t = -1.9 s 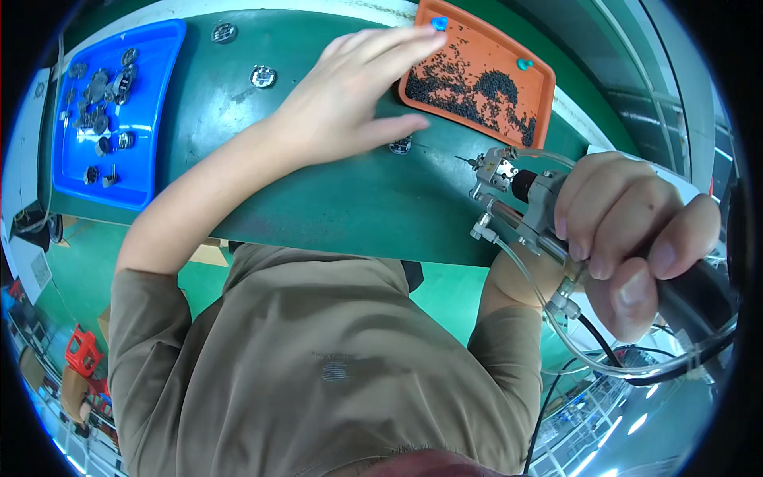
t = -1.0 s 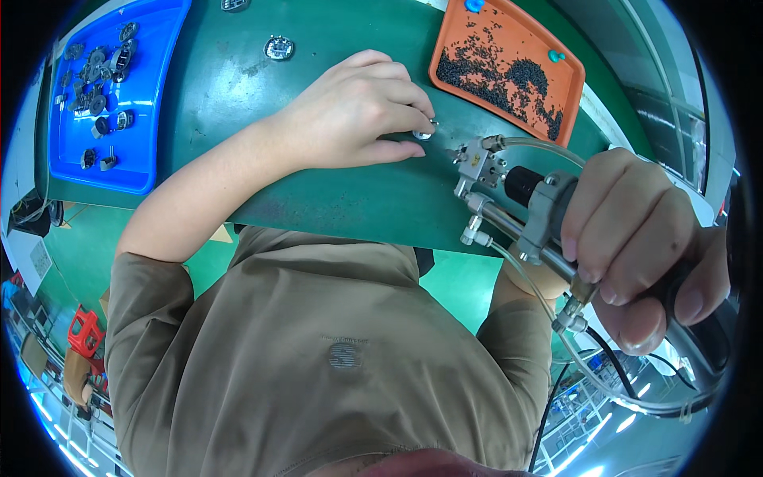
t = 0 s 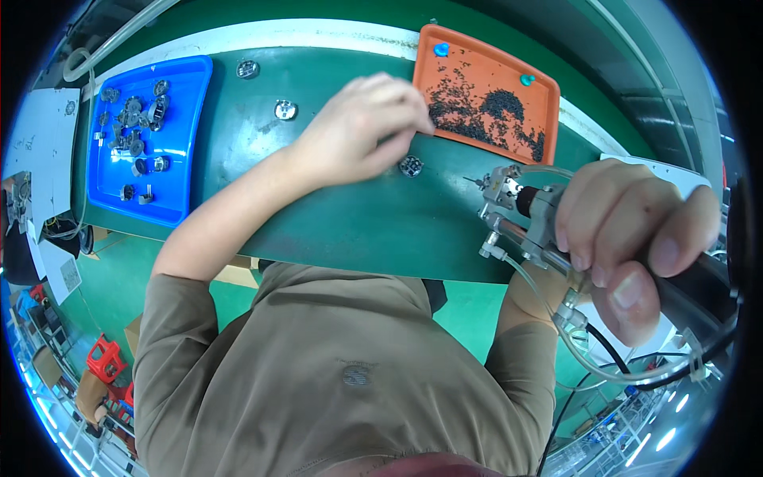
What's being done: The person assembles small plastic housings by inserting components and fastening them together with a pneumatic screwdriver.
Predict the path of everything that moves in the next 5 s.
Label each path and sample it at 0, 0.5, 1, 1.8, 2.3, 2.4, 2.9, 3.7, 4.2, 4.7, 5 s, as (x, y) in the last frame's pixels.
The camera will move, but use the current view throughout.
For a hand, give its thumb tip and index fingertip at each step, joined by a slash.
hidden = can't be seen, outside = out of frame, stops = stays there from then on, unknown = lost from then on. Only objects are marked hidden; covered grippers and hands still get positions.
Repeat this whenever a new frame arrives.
pneumatic screwdriver: (546, 213) (527, 196) (489, 196) (570, 212) (555, 193) (549, 198) (583, 225) (559, 219) (610, 228) (568, 208) (549, 196)
left hand: (407, 142)/(422, 126) (398, 177)/(402, 168) (402, 184)/(405, 171) (405, 181)/(412, 169) (399, 178)/(405, 171) (404, 192)/(408, 180) outside (446, 184)/(465, 160) (470, 98)/(476, 79) (400, 187)/(408, 174) (406, 181)/(409, 173)
right hand: (617, 303)/(673, 257) (630, 288)/(671, 234) (600, 309)/(633, 248) (656, 316)/(696, 279) (662, 300)/(695, 249) (647, 305)/(687, 254) (645, 310)/(702, 250) (664, 333)/(698, 286) (674, 349)/(710, 317) (669, 305)/(712, 215) (662, 285)/(687, 223)

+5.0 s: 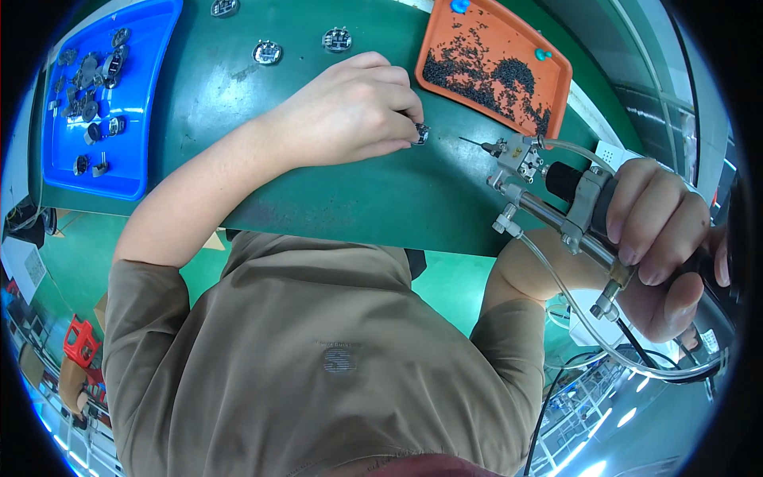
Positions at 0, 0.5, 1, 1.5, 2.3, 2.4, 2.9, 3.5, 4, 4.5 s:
pneumatic screwdriver: (593, 198) (533, 176) (518, 174) (491, 202) (599, 211) (597, 210) (558, 173) (526, 158) (598, 225) (560, 189)
small round housing: (337, 41) (337, 41) (337, 41) (337, 41) (334, 36) (336, 38) (413, 127) stops
left hand: (401, 143)/(405, 135) (396, 143)/(405, 132) (400, 145)/(406, 133) (402, 152)/(397, 143) (310, 63)/(319, 45) (314, 63)/(323, 46) (394, 141)/(399, 131) (396, 144)/(400, 136) (394, 149)/(401, 136) (397, 144)/(407, 134)
right hand: (682, 312)/(720, 275) (633, 316)/(679, 262) (609, 312)/(665, 258) (546, 276)/(622, 261) (653, 320)/(705, 300) (653, 325)/(705, 303) (626, 297)/(686, 259) (598, 255)/(660, 227) (651, 320)/(700, 327) (637, 265)/(692, 264)

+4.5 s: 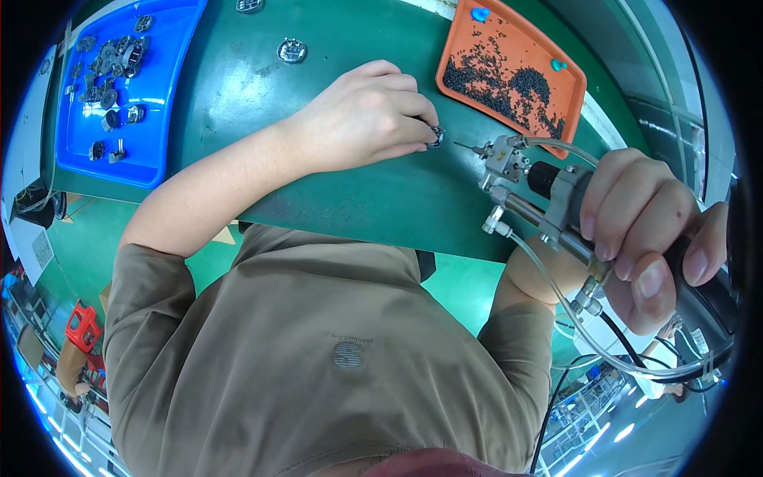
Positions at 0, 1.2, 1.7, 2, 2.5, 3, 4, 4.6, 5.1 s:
pneumatic screwdriver: (571, 197) (614, 275) (629, 255) (622, 242) (594, 212) (551, 177) (546, 191) (571, 203) (530, 193)
small round housing: (434, 136) (415, 109) (326, 66) (266, 47) (175, 32) stops
left hand: (414, 147)/(425, 138) (386, 126)/(392, 119) outside outside (413, 148)/(415, 140) (410, 144)/(416, 136) (413, 146)/(415, 137) (415, 147)/(423, 138) (416, 149)/(425, 138)
right hand: (641, 273)/(693, 272) (641, 352)/(677, 348) (643, 317)/(696, 308) (652, 319)/(700, 309) (643, 308)/(694, 294) (623, 313)/(670, 265) (603, 262)/(661, 250) (653, 303)/(696, 286) (607, 304)/(666, 282)

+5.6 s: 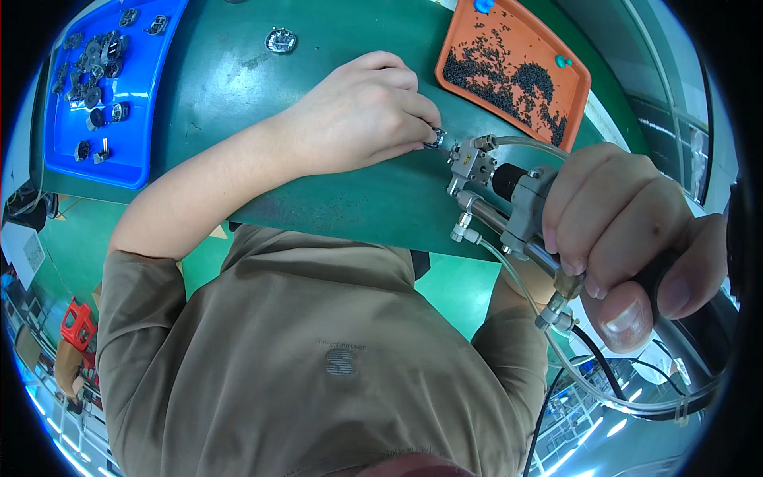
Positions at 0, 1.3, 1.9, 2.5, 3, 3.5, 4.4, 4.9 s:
pneumatic screwdriver: (533, 200) (649, 280) (636, 237) (626, 260) (642, 240) (598, 211) (548, 178) (612, 229)
small round housing: hidden hidden outside (491, 54) (493, 137) (438, 133) (434, 129) (439, 135)
left hand: (416, 146)/(423, 135) outside outside (454, 146)/(459, 136) (415, 130)/(425, 109) (401, 139)/(407, 129) (411, 136)/(409, 125) (406, 141)/(412, 128)
right hand: (601, 327)/(667, 309) (654, 356)/(701, 346) (675, 334)/(716, 316) (650, 396)/(691, 380) (675, 342)/(720, 316) (664, 335)/(711, 314) (614, 282)/(662, 276) (674, 326)/(714, 328)

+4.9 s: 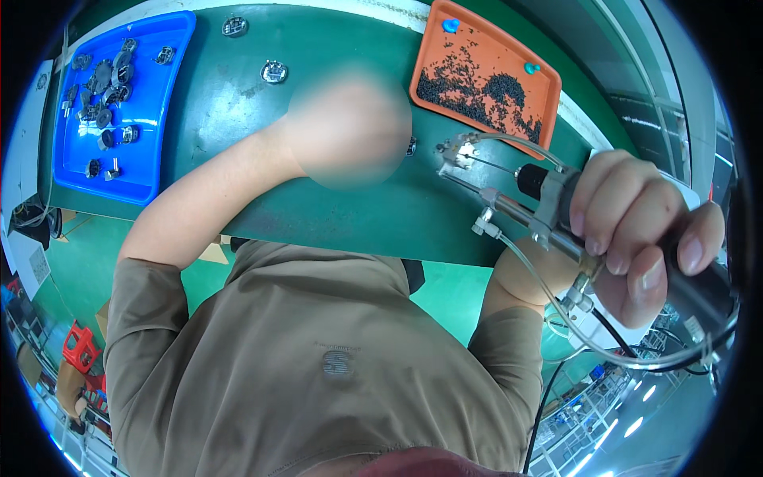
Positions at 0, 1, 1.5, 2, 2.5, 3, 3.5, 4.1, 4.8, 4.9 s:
pneumatic screwdriver: (560, 198) (482, 168) (577, 271) (592, 238) (589, 212) (531, 178) (502, 162) (490, 159) (516, 190) (500, 187)
small round housing: (410, 145) (413, 146) (406, 118) (317, 85) (222, 66) (148, 62) stops
small round housing: hidden hidden hidden outside (351, 17) (408, 145) stops
left hand: (391, 158)/(395, 146) (394, 153)/(401, 143) (375, 135)/(376, 125) outside outside (392, 157)/(394, 148) (391, 157)/(395, 147) (393, 160)/(393, 147) (396, 158)/(404, 147) (395, 159)/(403, 148)
right hand: (646, 278)/(687, 264) (559, 262)/(612, 219) (616, 351)/(661, 334) (629, 316)/(680, 296) (661, 284)/(698, 258) (602, 258)/(652, 216) (585, 265)/(625, 222) (558, 168)/(608, 152) (611, 275)/(652, 248) (596, 274)/(638, 242)

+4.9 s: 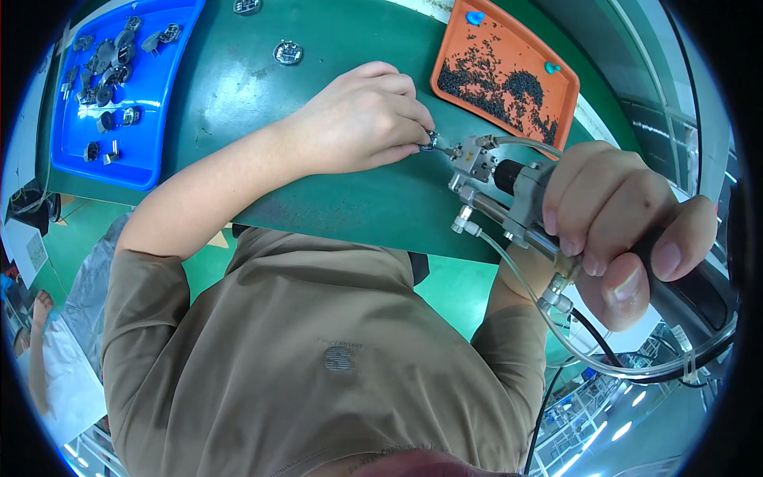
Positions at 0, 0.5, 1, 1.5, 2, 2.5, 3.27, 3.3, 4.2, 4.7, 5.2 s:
pneumatic screwdriver: (534, 194) (512, 178) (598, 277) (598, 214) (580, 212) (549, 168) (529, 161) (526, 159) (559, 193) (547, 215) (539, 181)
small round housing: (427, 140) (427, 136) (412, 128) hidden hidden hidden hidden hidden hidden hidden hidden
small round housing: (287, 52) (287, 52) (287, 52) (287, 52) (405, 115) (424, 129) stops
left hand: (409, 149)/(417, 138) (406, 145)/(415, 134) (394, 142)/(389, 132) (218, 69)/(216, 46) (388, 134)/(395, 121) (401, 138)/(412, 128) (403, 137)/(413, 128) (404, 138)/(414, 128) (406, 140)/(416, 127) (415, 156)/(418, 145) (402, 141)/(411, 126)
right hand: (621, 292)/(662, 265) (580, 282)/(636, 251) (627, 355)/(674, 350) (644, 337)/(686, 311) (642, 322)/(688, 303) (616, 256)/(670, 236) (591, 236)/(646, 226) (585, 228)/(641, 221) (646, 283)/(683, 262) (606, 365)/(654, 339) (621, 289)/(663, 264)

